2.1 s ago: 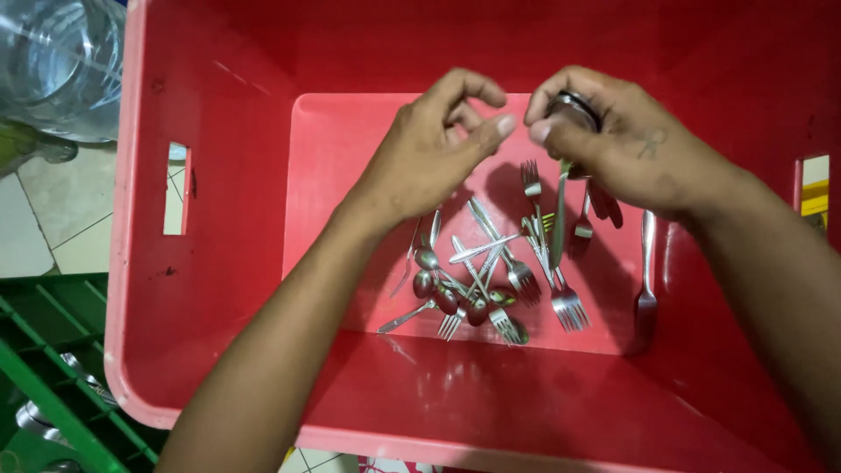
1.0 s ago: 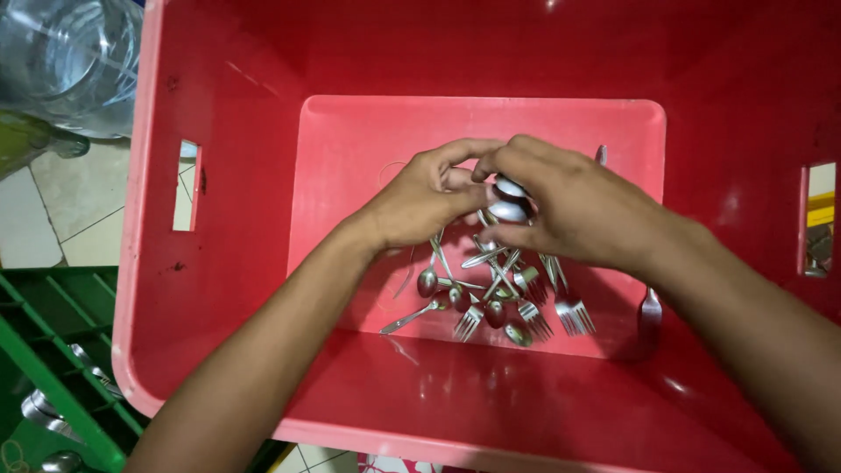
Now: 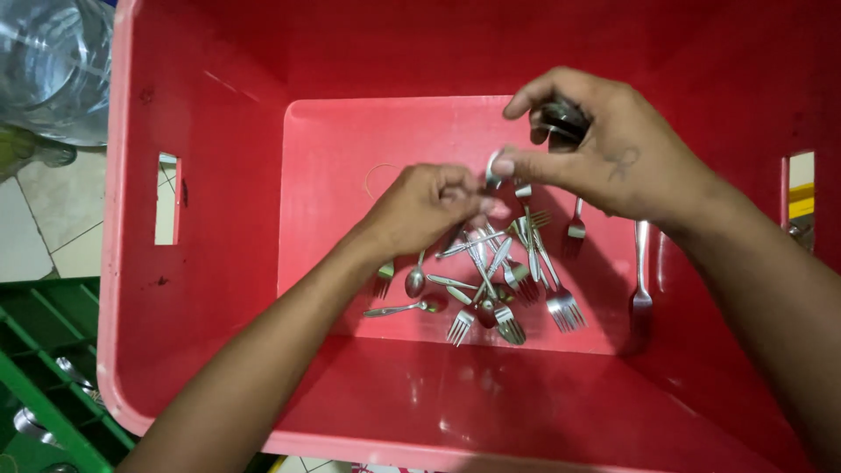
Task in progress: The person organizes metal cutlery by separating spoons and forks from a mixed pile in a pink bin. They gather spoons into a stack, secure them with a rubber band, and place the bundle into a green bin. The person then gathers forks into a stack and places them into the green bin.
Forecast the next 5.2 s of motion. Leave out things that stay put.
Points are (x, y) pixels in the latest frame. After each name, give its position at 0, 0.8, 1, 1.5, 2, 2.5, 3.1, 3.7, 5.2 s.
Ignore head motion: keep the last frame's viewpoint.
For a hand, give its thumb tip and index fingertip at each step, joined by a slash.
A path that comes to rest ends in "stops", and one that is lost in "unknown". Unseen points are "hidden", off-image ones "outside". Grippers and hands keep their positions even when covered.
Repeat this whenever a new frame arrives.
stack of metal spoons: (565, 126) (653, 96) (634, 108) (549, 184) (550, 165) (508, 225) (608, 141) (602, 129) (624, 114)
small metal spoon: (405, 309) (420, 311) (422, 311) (512, 193) hidden hidden hidden hidden hidden
small metal spoon: (419, 263) (419, 263) (419, 263) (419, 263) (427, 249) (481, 214) hidden hidden hidden
metal fork: (481, 292) (481, 292) (481, 292) (481, 292) (481, 292) (481, 292) (482, 295) (417, 236) (411, 231)
metal fork: (489, 285) (489, 285) (489, 285) (489, 285) (489, 285) (489, 285) (499, 295) (406, 212) (392, 193)
left hand: (485, 208)/(482, 214) (446, 282)/(449, 276) (444, 299)/(432, 292) (492, 190)/(496, 182) (424, 276)/(412, 269) (471, 187)/(458, 220) (476, 281)/(494, 268) (418, 224)/(424, 207) (498, 231)/(505, 235)
right hand: (507, 171)/(514, 125) (633, 49)/(627, 27) (597, 63)/(597, 39) (502, 189)/(500, 168) (524, 181)/(510, 172) (510, 235)/(470, 213) (587, 137)/(561, 120) (575, 142)/(552, 121) (636, 63)/(631, 29)

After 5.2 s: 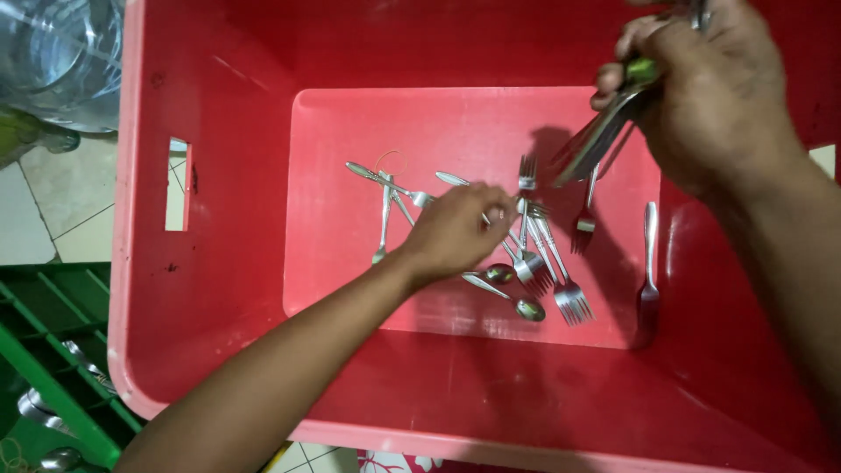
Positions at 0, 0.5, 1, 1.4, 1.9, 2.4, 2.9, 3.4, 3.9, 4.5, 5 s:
stack of metal spoons: (628, 95) (639, 109) (600, 130) (638, 109) (633, 93) (617, 92) (583, 138) (424, 208) (181, 321) (92, 381) outside
small metal spoon: (481, 271) (485, 267) (556, 159) hidden hidden hidden hidden hidden hidden hidden hidden
small metal spoon: (505, 296) (505, 296) (505, 296) (504, 301) (538, 152) (582, 115) hidden hidden hidden hidden hidden
left hand: (500, 218)/(506, 223) (497, 267)/(482, 261) (521, 174)/(537, 157) (482, 294)/(486, 280) (524, 198)/(518, 194) (477, 144)/(476, 158) (567, 192)/(549, 194) (415, 275)/(427, 275) (197, 403)/(228, 375) (140, 423)/(184, 411) outside
right hand: (641, 42)/(637, 7) (583, 80)/(595, 55) (553, 110)/(553, 97) (617, 60)/(627, 19) (583, 78)/(609, 28) (642, 22)/outside (586, 50)/(595, 51) (426, 95)/(403, 15) (114, 283)/(105, 212) outside outside

